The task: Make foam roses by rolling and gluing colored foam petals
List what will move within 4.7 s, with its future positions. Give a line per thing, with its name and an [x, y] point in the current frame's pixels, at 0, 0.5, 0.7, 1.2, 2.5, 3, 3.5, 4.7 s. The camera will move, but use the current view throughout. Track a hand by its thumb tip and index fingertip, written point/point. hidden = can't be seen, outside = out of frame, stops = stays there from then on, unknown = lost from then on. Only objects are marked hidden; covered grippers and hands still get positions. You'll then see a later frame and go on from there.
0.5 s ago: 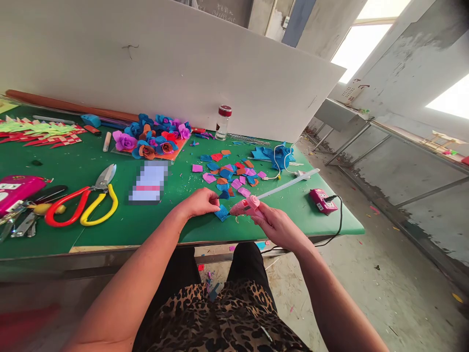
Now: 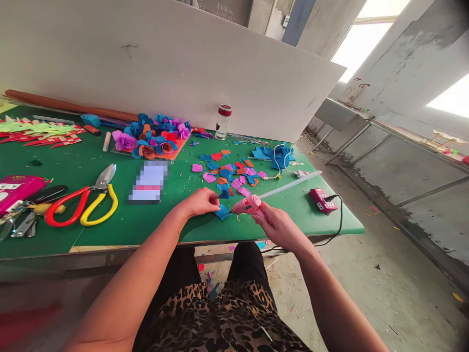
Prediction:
pink hot glue gun: [250, 204] [250, 207] [251, 207] [261, 207] [270, 198] stops
blue foam rose in progress: [222, 212] [221, 212] [222, 211] [221, 212] [223, 175] [219, 156] [221, 154] [224, 154]
left hand: [217, 210]/[216, 210] [217, 210]/[217, 210] [217, 210]/[216, 210] [221, 209]/[217, 207] [225, 173]/[217, 172] [209, 146]/[206, 151] [218, 156]/[212, 156] [225, 165]/[218, 164]
right hand: [256, 215]/[247, 208] [255, 217]/[250, 215] [255, 217]/[252, 218] [265, 211]/[260, 216] [225, 177]/[223, 180] [228, 153]/[224, 160] [229, 155]/[227, 163] [229, 157]/[225, 164]

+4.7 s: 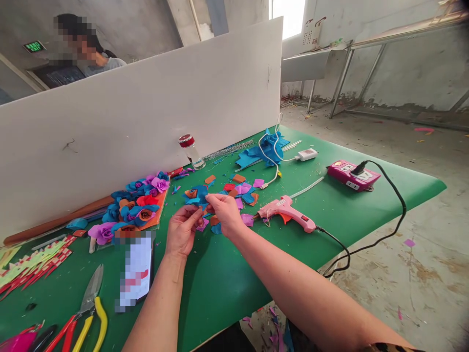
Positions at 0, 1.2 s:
blue foam rose in progress: [198, 197] [184, 202]
left hand: [205, 211]/[198, 211] [190, 211]/[190, 213]
right hand: [206, 196]/[206, 206] [196, 198]/[193, 207]

